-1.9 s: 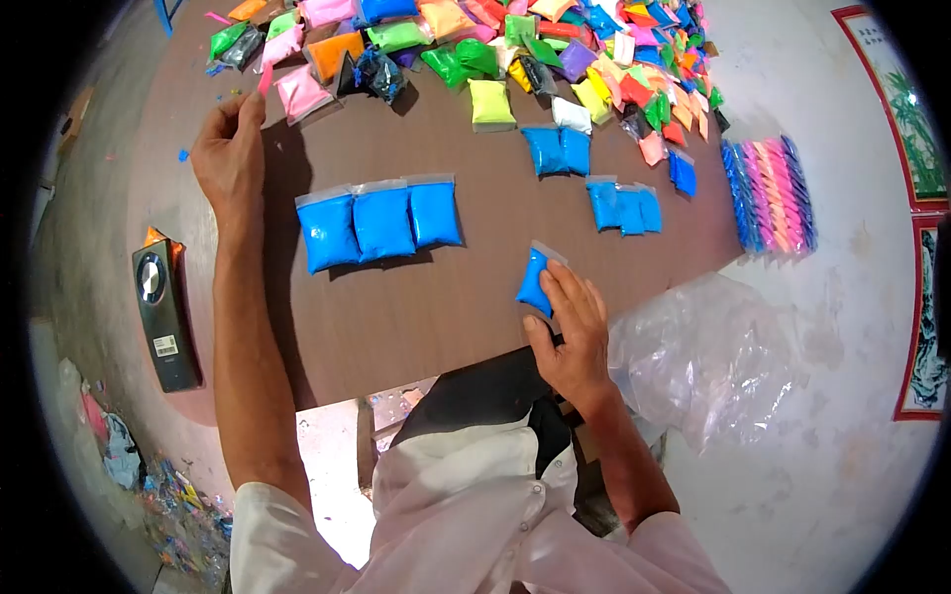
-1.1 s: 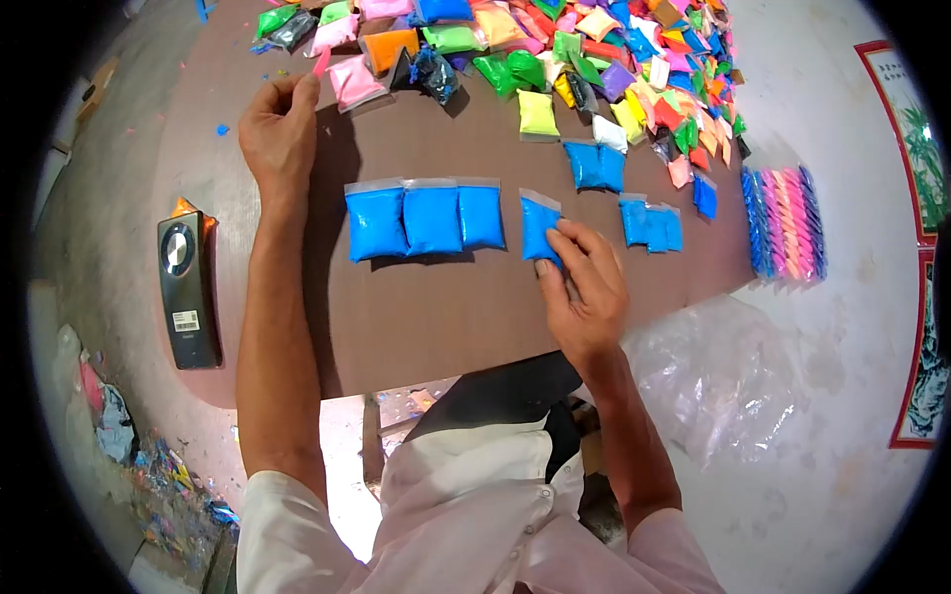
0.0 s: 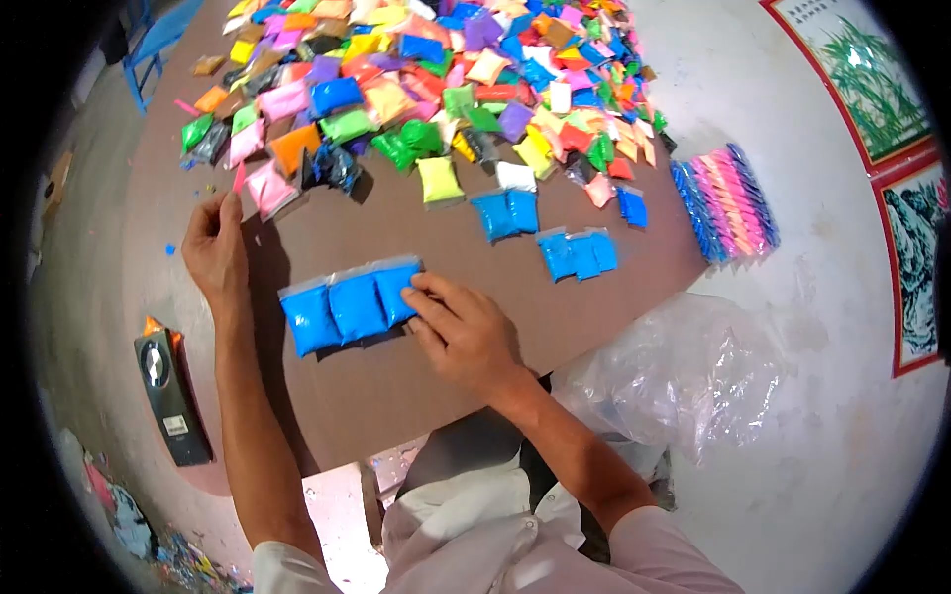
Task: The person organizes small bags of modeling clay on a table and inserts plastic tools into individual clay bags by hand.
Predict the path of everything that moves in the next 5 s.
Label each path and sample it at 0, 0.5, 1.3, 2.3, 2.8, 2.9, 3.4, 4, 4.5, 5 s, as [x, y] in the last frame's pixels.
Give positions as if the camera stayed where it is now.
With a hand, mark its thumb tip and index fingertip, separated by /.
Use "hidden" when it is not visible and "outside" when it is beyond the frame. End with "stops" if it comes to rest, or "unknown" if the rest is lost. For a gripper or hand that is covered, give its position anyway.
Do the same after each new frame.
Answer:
blue clay bag: hidden hidden hidden [565, 150] [494, 350] [494, 350] [491, 348] [526, 308] [531, 269] [529, 264]
right hand: [419, 326]/[411, 293] [423, 324]/[414, 288] [599, 173]/[600, 161] [577, 164]/[582, 146] [538, 360]/[523, 347] [538, 364]/[528, 342] [495, 377]/[494, 347] [547, 333]/[543, 316] [543, 294]/[544, 278] [530, 291]/[540, 257]

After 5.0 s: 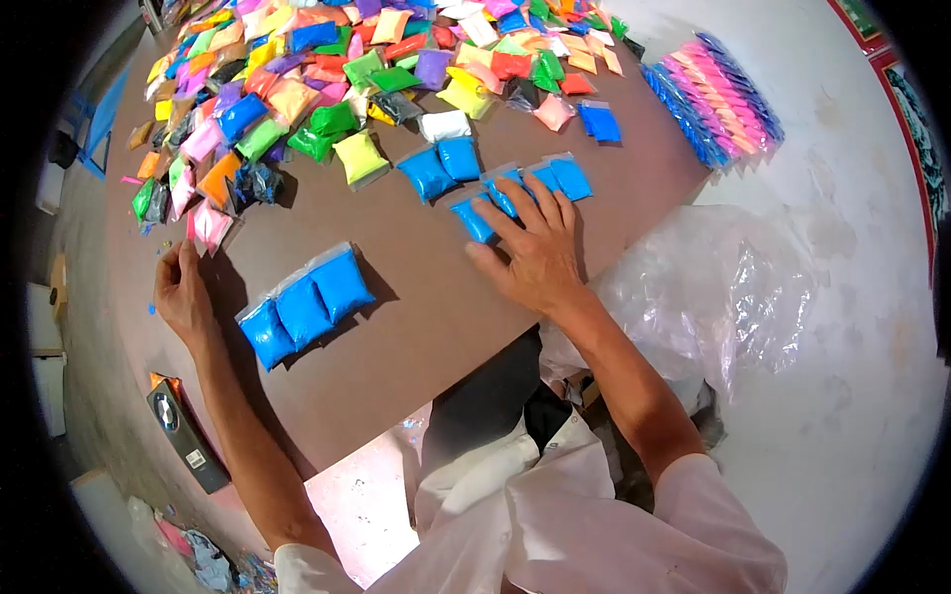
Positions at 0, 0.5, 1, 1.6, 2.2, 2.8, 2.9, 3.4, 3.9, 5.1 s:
blue clay bag: [475, 217] [534, 191] stops
blue clay bag: hidden hidden hidden hidden hidden hidden hidden [534, 2] [461, 278] [433, 341]
small blue clay bag: [508, 189] [559, 174] [559, 170] [561, 179] stops
small blue clay bag: [542, 178] [589, 171] [589, 174] [590, 181] stops
small blue clay bag: [571, 178] [612, 173] stops
left hand: [184, 242]/[189, 243] [185, 245]/[189, 247] [184, 243]/[189, 246] [186, 247]/[191, 251] [184, 258]/[192, 263] [185, 256]/[191, 261] [185, 255]/[192, 259] [186, 257]/[193, 261] [189, 244]/[194, 247] [190, 241]/[194, 242]
right hand: [481, 247]/[482, 207] [535, 218]/[543, 181] [531, 224]/[541, 185] [555, 86]/[553, 72] [515, 26]/[514, 16] [522, 25]/[517, 11] [530, 6]/[534, 1] outside [469, 259]/[468, 245] [443, 381]/[430, 334]

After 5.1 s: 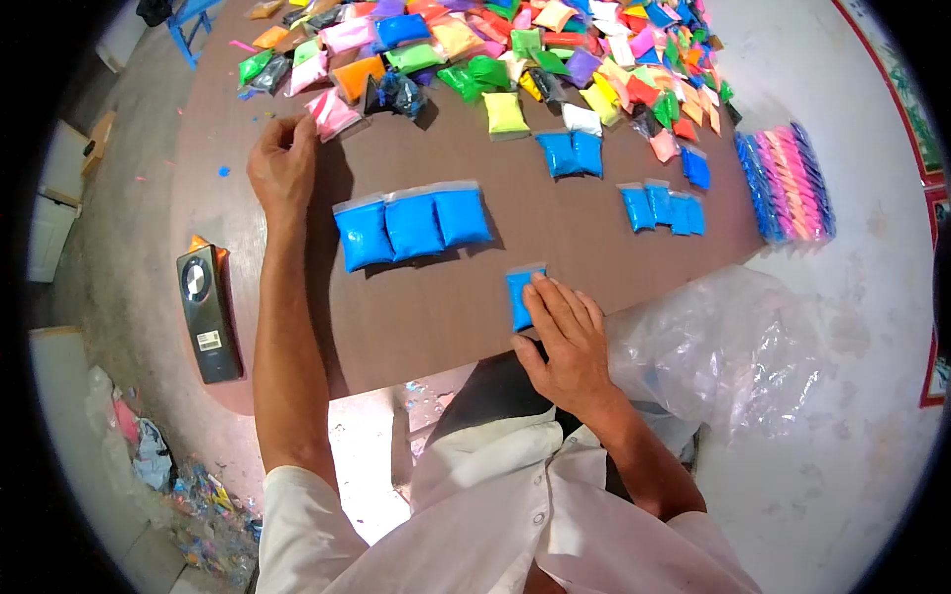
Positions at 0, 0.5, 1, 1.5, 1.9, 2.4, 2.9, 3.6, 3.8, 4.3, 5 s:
blue clay bag: [525, 298] [525, 292] [460, 308] [401, 318] [417, 311] [615, 211] [627, 206] stops
blue clay bag: [559, 153] [559, 153] [559, 153] [559, 153] [559, 153] [559, 153] [559, 153] [559, 153] [559, 153] [553, 151] [555, 209]
blue clay bag: [587, 153] [587, 153] [587, 153] [587, 153] [587, 153] [587, 153] [587, 153] [587, 153] [587, 153] [585, 145] [589, 204]
right hand: [521, 338]/[529, 290] [525, 345]/[529, 303] [475, 338]/[463, 321] [443, 346]/[431, 332] [463, 338]/[450, 327] [631, 238]/[630, 222] [646, 243]/[645, 230] [650, 243]/[651, 231] [651, 243]/[652, 231] [555, 173]/[571, 130] [562, 255]/[568, 221]

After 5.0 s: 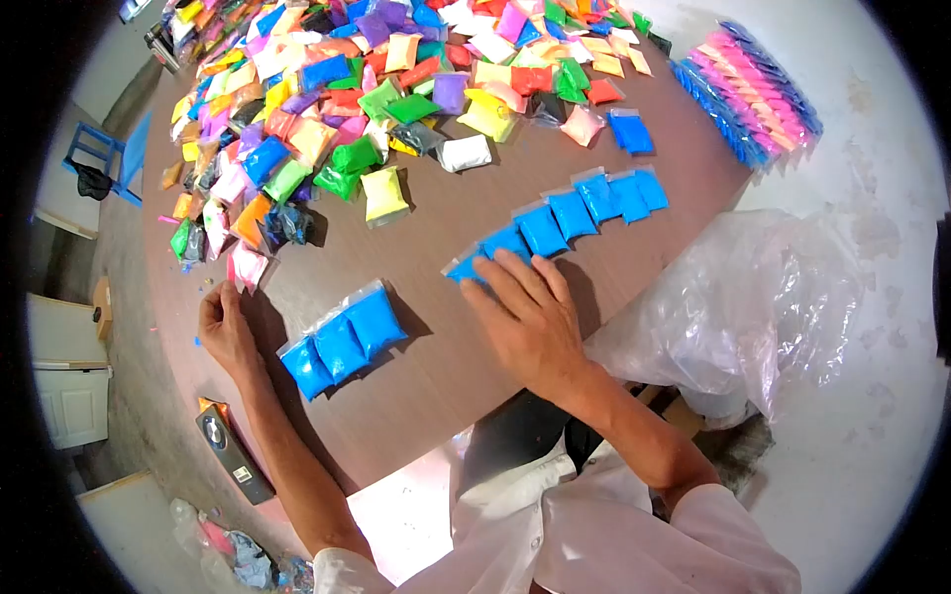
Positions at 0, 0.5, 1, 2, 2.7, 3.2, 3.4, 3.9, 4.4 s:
blue clay bag: [571, 214] [571, 214] [571, 214] [571, 214] [569, 213] [575, 196] [577, 179] stops
blue clay bag: [539, 230] [539, 230] [539, 230] [539, 230] [536, 229] [538, 201] [538, 179] stops
blue clay bag: [467, 269] [479, 289] [479, 289] [466, 283] [462, 271] [470, 235] [471, 211] stops
blue clay bag: [505, 244] [508, 253] [508, 253] [508, 253] [501, 251] [507, 219] [505, 196] stops
small blue clay bag: [597, 196] [597, 196] [597, 196] [597, 196] [596, 198] [604, 186] [607, 178] stops
right hand: [486, 318]/[475, 283] [492, 345]/[483, 321] [501, 346]/[487, 322] [491, 316]/[479, 298] [482, 304]/[476, 275] [479, 265]/[489, 224] [477, 238]/[488, 199] [494, 182]/[503, 148] [470, 44]/[473, 32]

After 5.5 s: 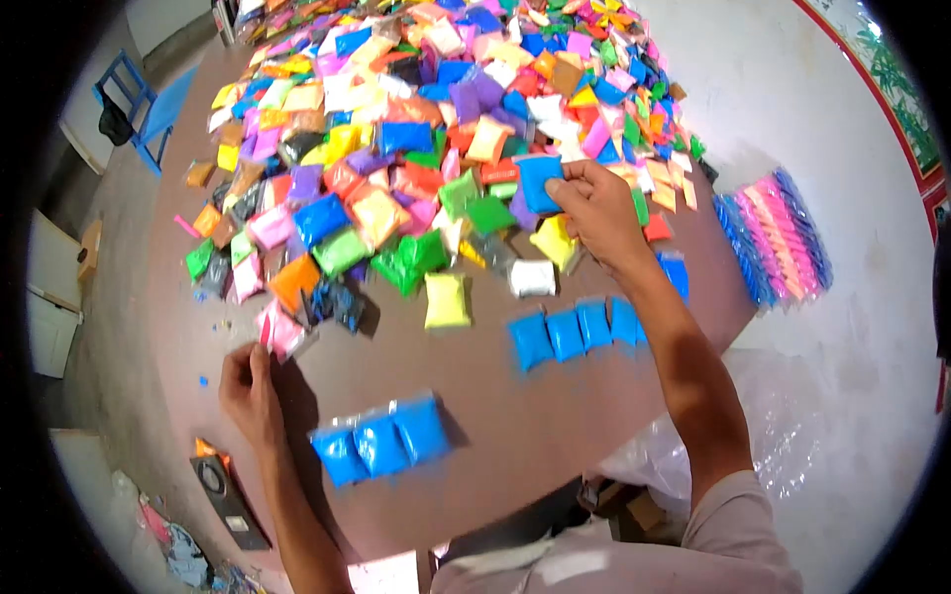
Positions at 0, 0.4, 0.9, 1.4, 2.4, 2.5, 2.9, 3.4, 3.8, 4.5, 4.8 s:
blue clay bag: [539, 183] [519, 424] [530, 455] [515, 452] [529, 462] [530, 465] [526, 453] [530, 460] [534, 471] [541, 462] [511, 432]
right hand: [548, 180]/[551, 178] [527, 425]/[523, 406] [545, 472]/[552, 439] [516, 495]/[516, 457] [529, 510]/[538, 463] [526, 513]/[534, 467] [516, 511]/[520, 463] [526, 511]/[531, 471] [530, 523]/[537, 486] [556, 486]/[553, 472] [530, 457]/[528, 449]

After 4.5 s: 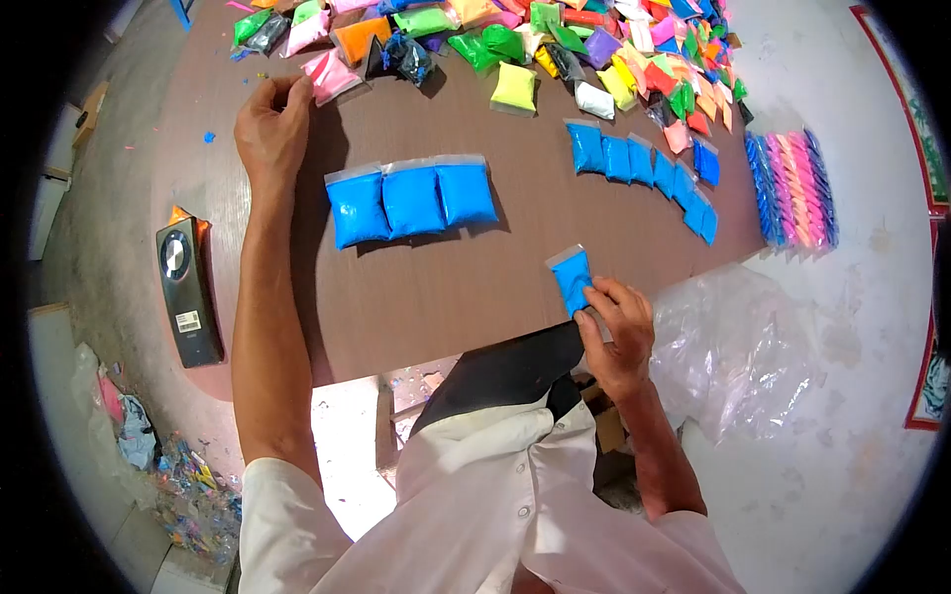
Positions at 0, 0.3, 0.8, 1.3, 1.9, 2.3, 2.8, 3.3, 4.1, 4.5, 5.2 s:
blue clay bag: [572, 281] [557, 226] [554, 151] stops
blue clay bag: hidden hidden hidden hidden hidden hidden hidden outside outside outside [701, 26]
brown clay bag: hidden hidden hidden hidden hidden hidden hidden outside outside [663, 4] [634, 33]
pink plastic tool: [316, 71] [316, 71] [317, 72] [313, 72] [313, 72] [312, 73] [311, 74] [316, 72] [304, 87] [309, 81] [315, 75]
left hand: [304, 80]/[300, 83] [307, 76]/[304, 81] [305, 80]/[301, 85] [301, 82]/[297, 84] [302, 81]/[300, 87] [302, 83]/[299, 88] [299, 84]/[296, 89] [300, 83]/[301, 92] [291, 94]/[291, 106] [295, 89]/[296, 100] [302, 83]/[304, 91]
right hand: [581, 317]/[587, 291] [572, 259]/[575, 243] [570, 189]/[574, 171] [574, 179]/[579, 162] [604, 182]/[607, 177] [595, 196]/[597, 195] [601, 193]/[603, 193] [631, 156]/[631, 157] outside [690, 6]/[692, 1] [699, 49]/[701, 42]

